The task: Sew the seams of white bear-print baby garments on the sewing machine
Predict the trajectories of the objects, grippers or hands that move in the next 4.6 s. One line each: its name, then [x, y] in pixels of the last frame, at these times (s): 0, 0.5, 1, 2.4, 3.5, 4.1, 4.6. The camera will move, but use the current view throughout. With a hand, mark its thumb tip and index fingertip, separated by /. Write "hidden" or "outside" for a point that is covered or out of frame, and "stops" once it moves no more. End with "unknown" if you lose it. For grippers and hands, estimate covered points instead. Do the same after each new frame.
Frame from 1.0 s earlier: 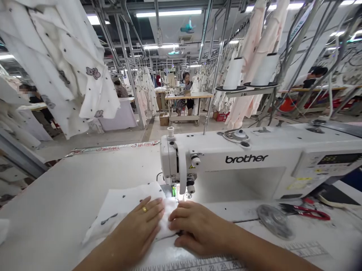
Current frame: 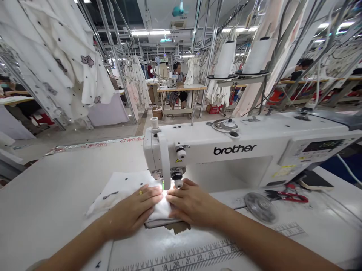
small white bear-print ruffled garment panel: [126, 196] [125, 192] [126, 189] [121, 190] [117, 188] [102, 229] [99, 216]
left hand: [150, 209]/[166, 198] [150, 206]/[166, 196] [150, 202]/[164, 193] [151, 202]/[167, 200] [150, 190]/[163, 189] [138, 193]/[142, 184] [158, 197]/[157, 197]
right hand: [167, 217]/[167, 202] [169, 216]/[168, 200] [170, 212]/[170, 194] [169, 211]/[168, 205] [170, 205]/[168, 193] [170, 213]/[164, 206] [169, 224]/[173, 220]

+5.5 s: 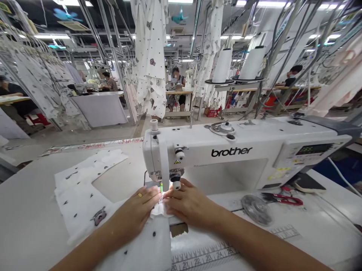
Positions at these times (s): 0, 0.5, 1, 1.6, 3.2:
small white bear-print ruffled garment panel: [99, 212] [101, 212] [105, 204] [106, 201] [117, 234]
left hand: [149, 205]/[163, 196] [149, 203]/[164, 196] [152, 200]/[163, 200] [150, 201]/[165, 199] [143, 257]/[151, 239]
right hand: [167, 209]/[165, 205] [168, 207]/[168, 208] [169, 202]/[170, 200] [169, 212]/[167, 203] [162, 255]/[153, 231]

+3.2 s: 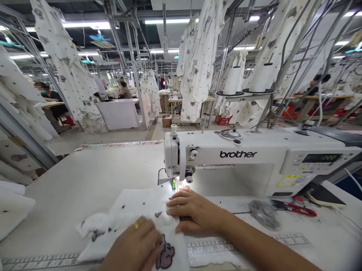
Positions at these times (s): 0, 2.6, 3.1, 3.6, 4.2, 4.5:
small white bear-print ruffled garment panel: [139, 215] [156, 247] [156, 247] [156, 247] hidden hidden
large white bear-print baby garment: hidden outside [25, 241] [79, 220] [118, 212] [119, 203]

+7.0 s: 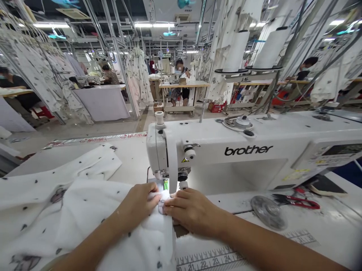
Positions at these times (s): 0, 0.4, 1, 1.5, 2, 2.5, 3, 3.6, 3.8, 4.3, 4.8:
large white bear-print baby garment: [90, 211] [93, 211] [95, 211] [93, 211] [92, 210] [93, 216] [96, 217] [94, 213] [91, 215] [96, 210] [94, 210]
left hand: [159, 194]/[153, 201] [158, 194]/[158, 195] [160, 193]/[158, 198] [159, 190]/[160, 194] [159, 185]/[160, 189] [160, 247]/[169, 233] [152, 234]/[161, 233] [160, 224]/[172, 225] [162, 205]/[171, 207] [158, 253]/[170, 221] [144, 198]/[149, 196]
right hand: [168, 220]/[164, 211] [170, 213]/[166, 209] [171, 213]/[168, 209] [173, 211]/[166, 203] [172, 206]/[168, 200] [176, 268]/[187, 247] outside [171, 261]/[183, 262] [173, 231]/[180, 235] outside/[181, 265] outside/[169, 264]

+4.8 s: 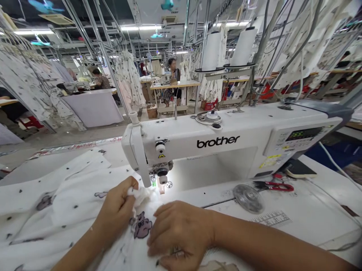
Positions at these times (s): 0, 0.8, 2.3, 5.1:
small white bear-print ruffled garment panel: [143, 227] [147, 234] hidden hidden
large white bear-print baby garment: [76, 211] [80, 214] [86, 212] [47, 266]
left hand: [130, 197]/[135, 194] [139, 210]/[149, 202] [151, 214]/[162, 206] unknown
right hand: [159, 260]/[153, 254] [163, 227]/[165, 225] [161, 206]/[160, 202] outside

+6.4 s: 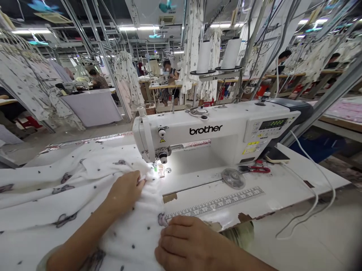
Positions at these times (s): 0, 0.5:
large white bear-print baby garment: [85, 203] [93, 190]
left hand: [141, 177]/[137, 185] [141, 189]/[157, 183]
right hand: [162, 257]/[161, 255] [171, 243]/[170, 243]

